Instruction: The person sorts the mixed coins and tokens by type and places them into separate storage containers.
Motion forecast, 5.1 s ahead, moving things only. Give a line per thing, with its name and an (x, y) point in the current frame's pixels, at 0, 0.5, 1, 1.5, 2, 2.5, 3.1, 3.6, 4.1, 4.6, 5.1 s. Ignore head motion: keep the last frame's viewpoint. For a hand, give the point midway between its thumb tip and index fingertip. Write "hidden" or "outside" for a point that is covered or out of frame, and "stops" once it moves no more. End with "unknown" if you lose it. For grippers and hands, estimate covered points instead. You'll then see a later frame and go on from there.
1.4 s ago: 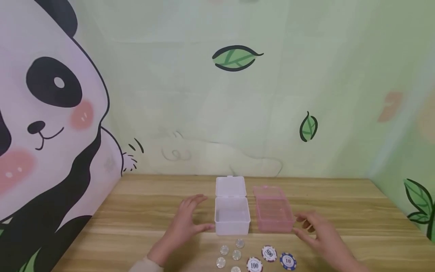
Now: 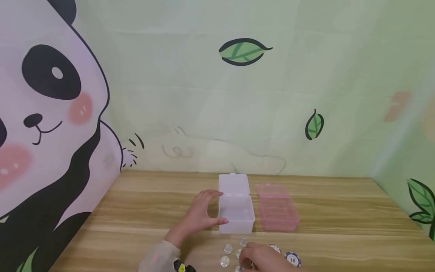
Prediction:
silver coin: (239, 269) (239, 269) (240, 270) (241, 268) (240, 263) (240, 257) (242, 232) (238, 216) (231, 213) (226, 217) hidden
right hand: (236, 258) (234, 260) (235, 260) (236, 259) (238, 260) (236, 248) (240, 223) (236, 210) (229, 205) (224, 209) (224, 211)

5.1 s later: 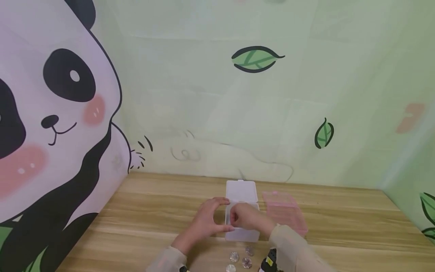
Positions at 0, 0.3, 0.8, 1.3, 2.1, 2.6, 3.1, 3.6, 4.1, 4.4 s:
right hand: (230, 217) (231, 217) (230, 217) (231, 210) (236, 215) (233, 238) (230, 255) (229, 259) stops

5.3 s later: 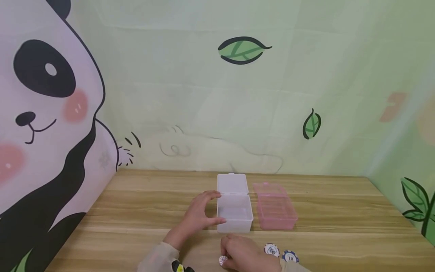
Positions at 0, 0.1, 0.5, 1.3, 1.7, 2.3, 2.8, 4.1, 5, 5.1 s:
silver coin: (223, 261) (223, 260) (222, 262) (223, 261) (223, 252) (225, 240) (227, 229) (230, 211) (229, 215) (229, 216)
right hand: (221, 251) (221, 251) (219, 252) (219, 249) (220, 243) (222, 230) (224, 220) (227, 204) (225, 208) (226, 208)

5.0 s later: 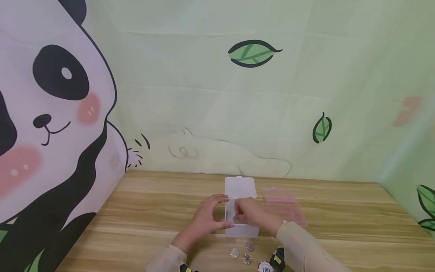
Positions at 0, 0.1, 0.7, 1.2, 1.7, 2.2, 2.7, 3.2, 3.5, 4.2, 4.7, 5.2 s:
right hand: (233, 211) (233, 212) (234, 212) (234, 210) (234, 209) (234, 210) (236, 210) (237, 211) (237, 216) (239, 228) (242, 238) (242, 246)

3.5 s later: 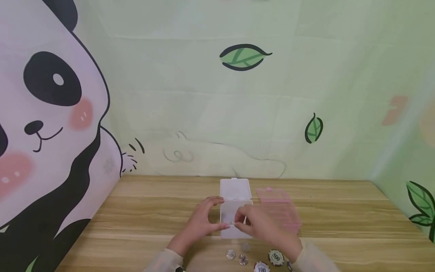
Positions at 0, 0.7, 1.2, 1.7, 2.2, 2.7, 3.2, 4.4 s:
right hand: (232, 217) (234, 230) (237, 239) (237, 247) stops

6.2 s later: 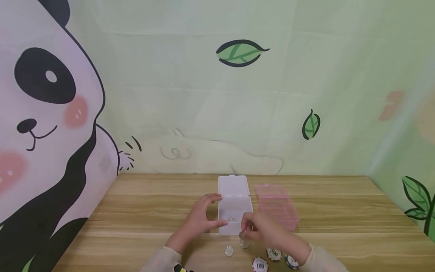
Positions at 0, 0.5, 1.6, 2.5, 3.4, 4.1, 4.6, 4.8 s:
silver coin: (243, 235) (244, 227) (237, 213) (231, 216) (232, 219) hidden hidden hidden
right hand: (238, 226) (239, 219) (233, 205) (226, 207) stops

